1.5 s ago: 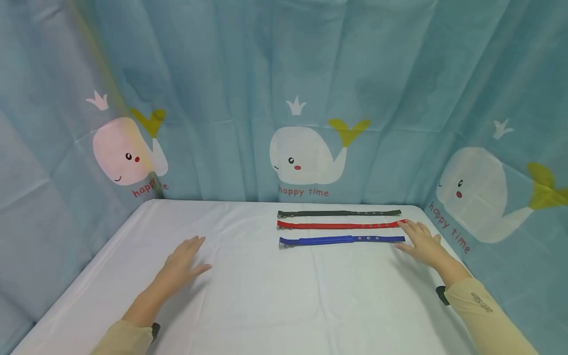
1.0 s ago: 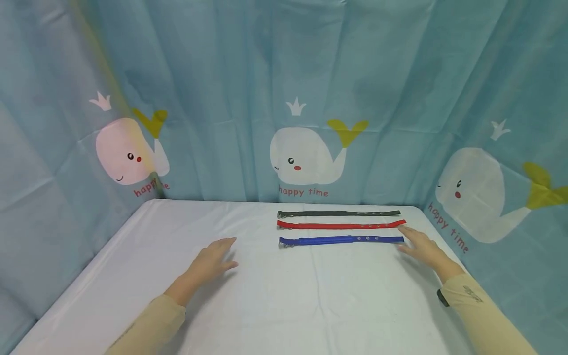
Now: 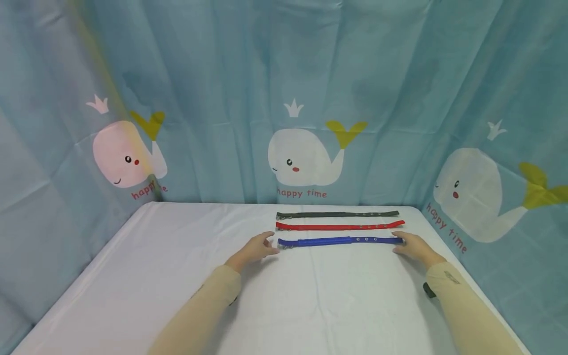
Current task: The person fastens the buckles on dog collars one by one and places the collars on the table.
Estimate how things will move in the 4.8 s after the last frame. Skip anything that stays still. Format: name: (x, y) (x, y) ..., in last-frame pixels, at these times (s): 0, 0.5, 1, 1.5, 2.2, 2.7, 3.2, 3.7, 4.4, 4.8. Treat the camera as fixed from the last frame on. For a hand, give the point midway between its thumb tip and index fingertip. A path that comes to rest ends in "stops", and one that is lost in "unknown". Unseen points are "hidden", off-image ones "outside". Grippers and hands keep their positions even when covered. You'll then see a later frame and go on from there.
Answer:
blue dog collar: (339, 241) (339, 240) (339, 240) (336, 240) (327, 246) (317, 255) (313, 260) (308, 266) (303, 271) (303, 277)
left hand: (270, 245) (275, 250) (278, 240) (283, 233) (280, 232) (264, 232) (258, 230) (256, 231) (255, 232) (259, 236)
right hand: (390, 244) (394, 246) (392, 239) (378, 228) (364, 226) (352, 222) (344, 224) (333, 227) (319, 236) (310, 242)

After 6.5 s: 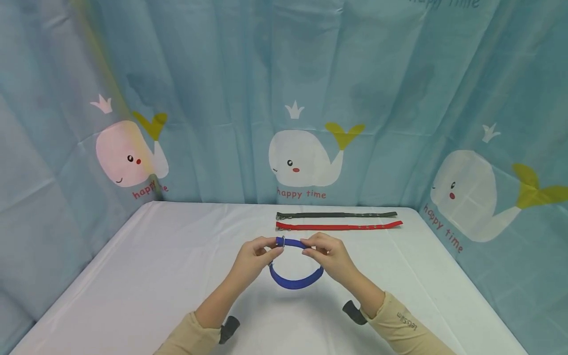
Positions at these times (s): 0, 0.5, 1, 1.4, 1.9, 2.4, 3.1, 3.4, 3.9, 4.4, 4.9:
blue dog collar: (301, 284) (301, 282) (301, 284) (296, 279) (294, 282) (295, 284) (296, 283) (295, 287) (292, 291) (295, 292) (292, 296)
left hand: (277, 248) (280, 251) (283, 247) (278, 244) (279, 244) (283, 246) (285, 248) (290, 253) (293, 260) (293, 262) (296, 265)
right hand: (295, 250) (294, 250) (294, 250) (299, 255) (296, 257) (292, 258) (302, 248) (291, 241) (275, 249) (275, 249) (278, 240)

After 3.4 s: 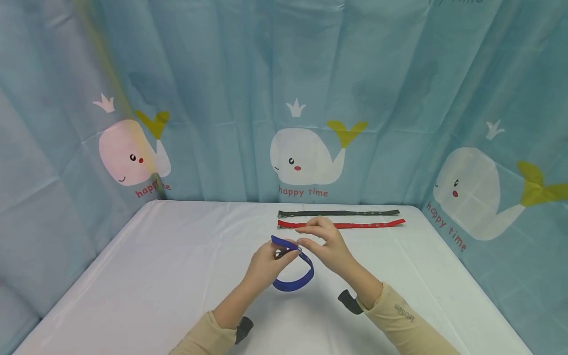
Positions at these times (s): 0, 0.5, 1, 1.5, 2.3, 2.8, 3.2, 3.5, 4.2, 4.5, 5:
blue dog collar: (296, 285) (293, 289) (296, 290) (293, 294) (291, 290) (289, 291) (293, 283) (287, 279) (281, 269) stops
left hand: (292, 252) (294, 258) (295, 260) (297, 264) (297, 260) (298, 261) (288, 255) (283, 254) stops
right hand: (292, 239) (277, 248) (277, 248) (279, 238) (284, 238) (287, 236) (294, 234) (294, 235) (297, 253) (296, 256) (290, 259)

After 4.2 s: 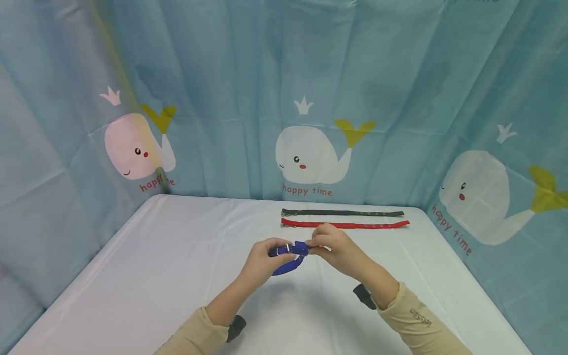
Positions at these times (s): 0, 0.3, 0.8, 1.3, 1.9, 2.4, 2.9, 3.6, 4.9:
blue dog collar: (286, 268) (285, 267) (284, 267) (282, 273) (284, 279) (284, 280) (282, 281) (283, 286) (285, 290)
right hand: (302, 253) (301, 256) (295, 259) (296, 249) (293, 251) (292, 253) (294, 246) (276, 250) (295, 224)

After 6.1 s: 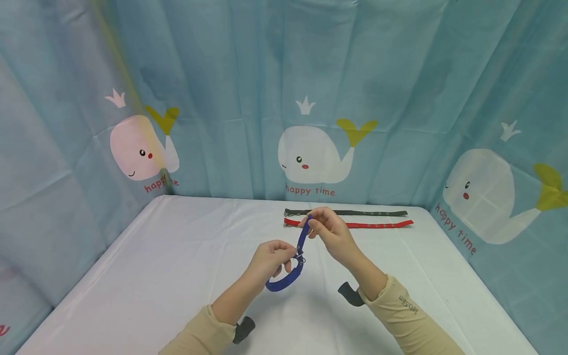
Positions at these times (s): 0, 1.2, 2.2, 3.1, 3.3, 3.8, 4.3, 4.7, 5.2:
blue dog collar: (284, 284) (280, 287) (280, 275) (279, 273) (280, 272) (279, 274) (279, 277) stops
left hand: (290, 252) (282, 251) (278, 244) (279, 248) (280, 249) (276, 247) stops
right hand: (303, 221) (288, 240) (295, 242) (294, 252) (293, 252) (292, 246) (289, 246) stops

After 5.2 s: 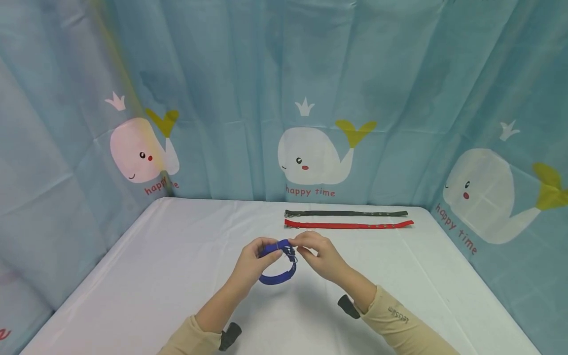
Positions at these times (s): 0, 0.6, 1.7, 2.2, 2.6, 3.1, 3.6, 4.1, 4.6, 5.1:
blue dog collar: (277, 279) (281, 279) (276, 277) (269, 268) (269, 254) (265, 244) (263, 238) (261, 232) (260, 228) (261, 224)
left hand: (275, 250) (274, 248) (265, 242) (253, 232) (250, 238) (245, 233) (242, 230) (242, 226) (241, 222) (243, 219)
right hand: (287, 247) (283, 248) (280, 250) (274, 264) (274, 250) (271, 238) (268, 232) (265, 228) (264, 225) (265, 222)

